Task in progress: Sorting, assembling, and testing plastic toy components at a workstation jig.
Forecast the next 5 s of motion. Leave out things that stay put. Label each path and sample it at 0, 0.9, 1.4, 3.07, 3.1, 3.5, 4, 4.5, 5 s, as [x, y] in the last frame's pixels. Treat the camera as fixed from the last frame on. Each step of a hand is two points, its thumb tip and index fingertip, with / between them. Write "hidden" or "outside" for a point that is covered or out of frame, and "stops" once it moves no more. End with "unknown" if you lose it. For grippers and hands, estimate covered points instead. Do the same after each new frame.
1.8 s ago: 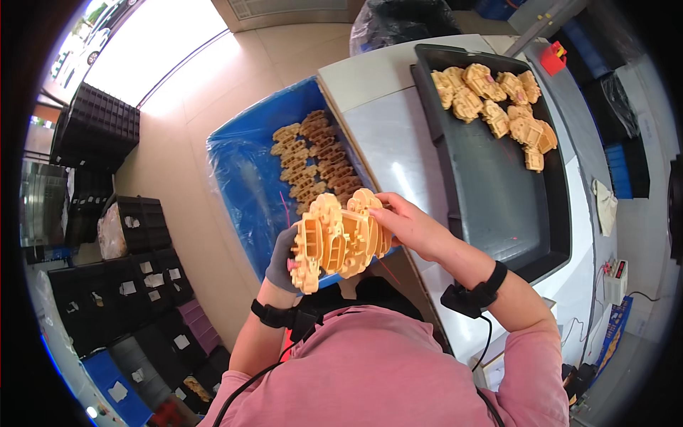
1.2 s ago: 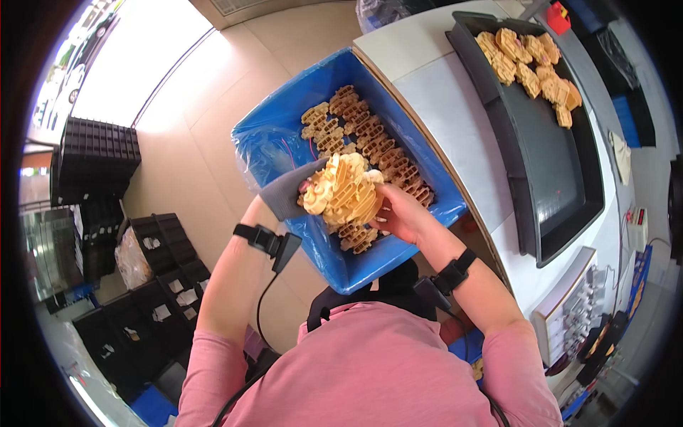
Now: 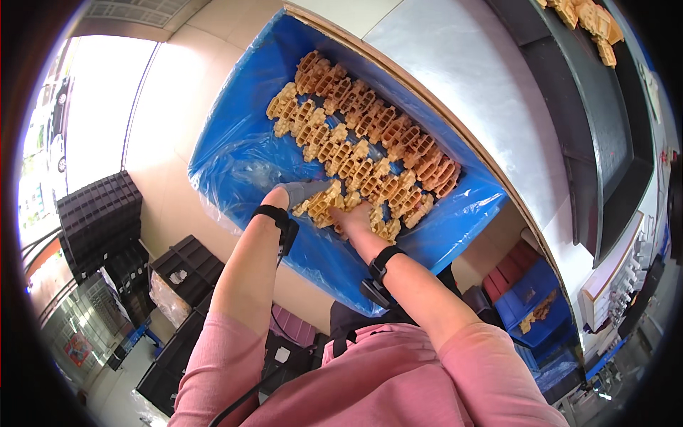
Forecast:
tan plastic toy housing: [598, 18] [598, 18] [598, 18] [549, 149] [554, 145] [543, 162] [545, 163] [478, 239] [483, 211]
tan plastic toy housing: outside outside outside [624, 130] [631, 129] [611, 123] [615, 171] [517, 198] [534, 171]
tan plastic toy housing: [561, 3] [561, 3] [561, 3] [561, 3] [561, 3] [561, 3] [550, 5] [588, 61] [616, 131]
left hand: [318, 193]/[312, 180] [308, 175]/[304, 177] [300, 248]/[289, 210] [615, 152]/[604, 130] [630, 162]/[614, 132] [585, 141]/[588, 130] [595, 176]/[586, 161] [498, 226]/[500, 183] [486, 191]/[516, 144]
right hand: [332, 208]/[363, 200] [337, 215]/[348, 212] [589, 47]/[595, 18] [633, 126]/[608, 74] [639, 139]/[613, 80] [627, 127]/[609, 79] [544, 14]/outside [595, 88]/[580, 54] [626, 155]/[625, 105]

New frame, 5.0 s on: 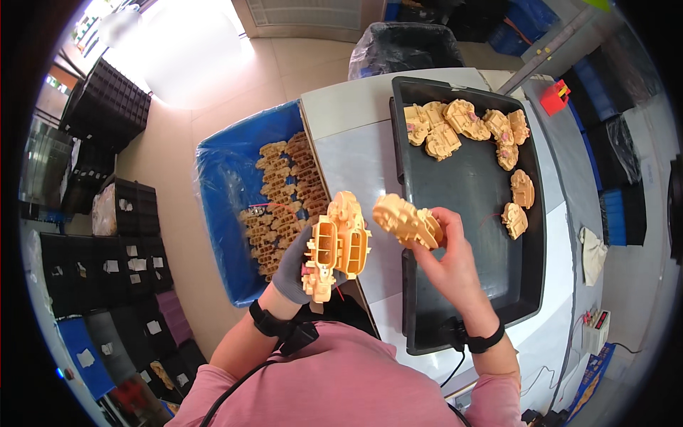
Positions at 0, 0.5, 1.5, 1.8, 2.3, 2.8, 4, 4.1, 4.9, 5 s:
tan plastic toy housing: [322, 256] [375, 250] [318, 255] [293, 241] [245, 261] [207, 268] [203, 268] [204, 267] [222, 275] [229, 274]
tan plastic toy housing: [351, 237] [377, 253] [304, 248] [270, 235] [234, 242] [195, 250] [173, 256] [175, 256] [211, 263] [222, 262]
tan plastic toy housing: [407, 222] [392, 288] [346, 268] [312, 246] [275, 248] [229, 262] [196, 270] [198, 270] [236, 283] [243, 283]
tan plastic toy housing: [442, 142] [442, 142] [442, 142] [437, 147] [330, 181] [115, 251] [91, 263] [89, 262] [202, 259] [225, 260]
left hand: [307, 222]/[346, 218] [349, 228]/[382, 237] [278, 242]/[308, 236] [241, 238]/[265, 226] [214, 248]/[233, 232] [184, 245]/[202, 237] [164, 254]/[183, 244] [165, 252]/[184, 244] [200, 255]/[225, 257] [212, 252]/[234, 257]
right hand: [418, 242]/[434, 213] [412, 272]/[399, 254] [450, 143]/[457, 126] [449, 143]/[457, 135] [430, 166]/[432, 152] [235, 242]/[242, 224] [193, 264]/[171, 253] [194, 260]/[173, 249] [234, 269]/[252, 241] [243, 272]/[260, 248]

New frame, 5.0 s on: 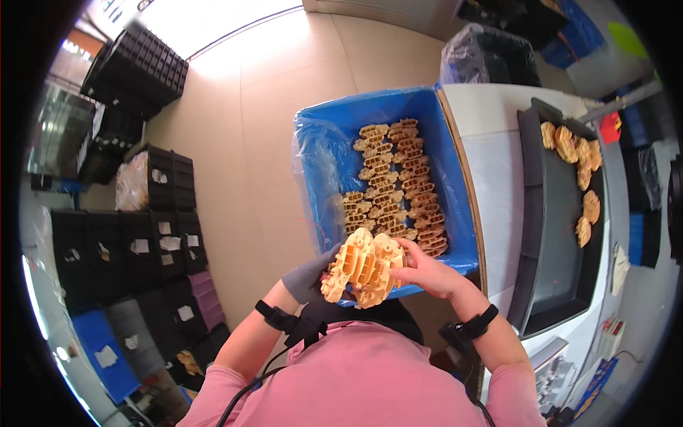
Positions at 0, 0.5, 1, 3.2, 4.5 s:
tan plastic toy housing: [343, 269] [357, 169] [340, 164] hidden hidden
tan plastic toy housing: [361, 258] [370, 178] [346, 174] hidden hidden
tan plastic toy housing: [374, 281] [360, 195] [334, 185] hidden hidden
tan plastic toy housing: [392, 259] [376, 200] [347, 194] hidden hidden
tan plastic toy housing: [583, 231] [583, 231] [583, 231] [584, 235] [427, 234]
tan plastic toy housing: [591, 206] [591, 206] [591, 206] [591, 206] [578, 213]
left hand: [337, 245]/[360, 250] [368, 158]/[356, 172] [351, 158]/[337, 161] [360, 189]/[366, 173] [433, 200]/[445, 213]
right hand: [390, 271]/[392, 242] [375, 194]/[379, 200] [351, 181]/[353, 194] [577, 243]/[588, 239] [577, 220]/[587, 217]

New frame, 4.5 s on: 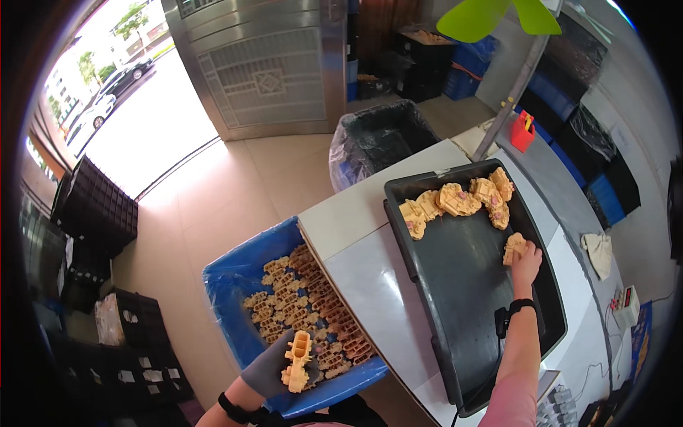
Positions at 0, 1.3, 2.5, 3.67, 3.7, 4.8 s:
tan plastic toy housing: [514, 249] [282, 339] hidden hidden hidden hidden
left hand: [293, 332]/[312, 339] [272, 325]/[294, 319] [204, 352]/[203, 343] [248, 407]/[243, 390] [254, 401]/[250, 384] outside
right hand: [517, 255]/[528, 245] [291, 344]/[293, 314] [264, 285]/[258, 276] [272, 356]/[267, 346] [273, 352]/[269, 342] unknown

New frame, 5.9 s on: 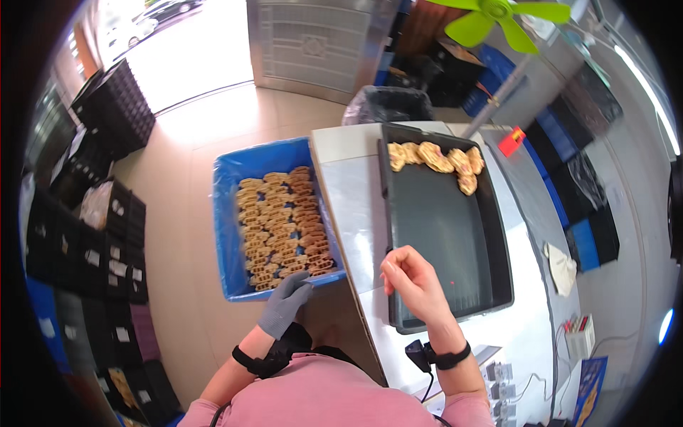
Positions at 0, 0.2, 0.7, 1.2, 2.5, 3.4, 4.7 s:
tan plastic toy housing: [434, 157] [434, 157] [434, 157] [438, 178] [342, 216] [326, 216] [304, 227]
tan plastic toy housing: [396, 157] [396, 157] [396, 157] [396, 157] [401, 159] [344, 230] [330, 238]
tan plastic toy housing: [411, 154] [411, 154] [411, 154] [411, 154] [411, 154] [417, 160] [380, 228]
left hand: [306, 286]/[306, 274] [320, 274]/[320, 264] [312, 231]/[316, 226] [367, 232]/[370, 230] [335, 209]/[340, 210] [311, 209]/[331, 208] [300, 218]/[331, 207]
right hand: [389, 270]/[387, 271] [415, 254]/[416, 254] [419, 185]/[423, 163] [431, 193]/[435, 178] [397, 169]/[407, 159] [422, 171]/[424, 149] [390, 223]/[393, 216]

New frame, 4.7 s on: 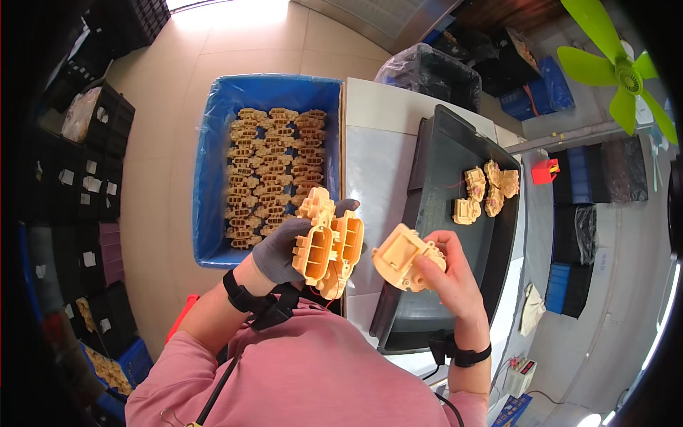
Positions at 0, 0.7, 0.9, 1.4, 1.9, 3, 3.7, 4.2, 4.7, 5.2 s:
tan plastic toy housing: [313, 237] [350, 264] [349, 263] [309, 295] [254, 241] [244, 217] [309, 217] [321, 222] [317, 211] [315, 209]
tan plastic toy housing: [341, 254] [371, 273] [369, 273] [332, 306] [277, 255] [253, 232] [299, 229] [316, 237] [314, 224] [311, 222]
tan plastic toy housing: [407, 258] [391, 264] [389, 269] [360, 292] [300, 235] [271, 231] [312, 234] [321, 243] [321, 230] [320, 230]
tan plastic toy housing: [466, 211] [466, 211] [466, 211] [458, 211] [460, 240] [281, 244] [303, 248] [313, 255] [316, 250] [320, 246]
left hand: [310, 223]/[352, 206] [354, 258]/[370, 251] [353, 254]/[367, 254] [322, 296]/[346, 275] [260, 257]/[278, 225] [237, 232]/[247, 208] [290, 221]/[308, 213] [314, 204]/[310, 208] [322, 208]/[317, 207] [312, 213]/[311, 204]
right hand: [421, 257]/[423, 242] [377, 227]/[381, 258] [374, 230]/[375, 245] [462, 220]/[467, 200] [453, 244]/[468, 234] [285, 238]/[276, 239] [313, 242]/[310, 244] [319, 253]/[326, 251] [300, 250]/[302, 247] [292, 245]/[291, 235]

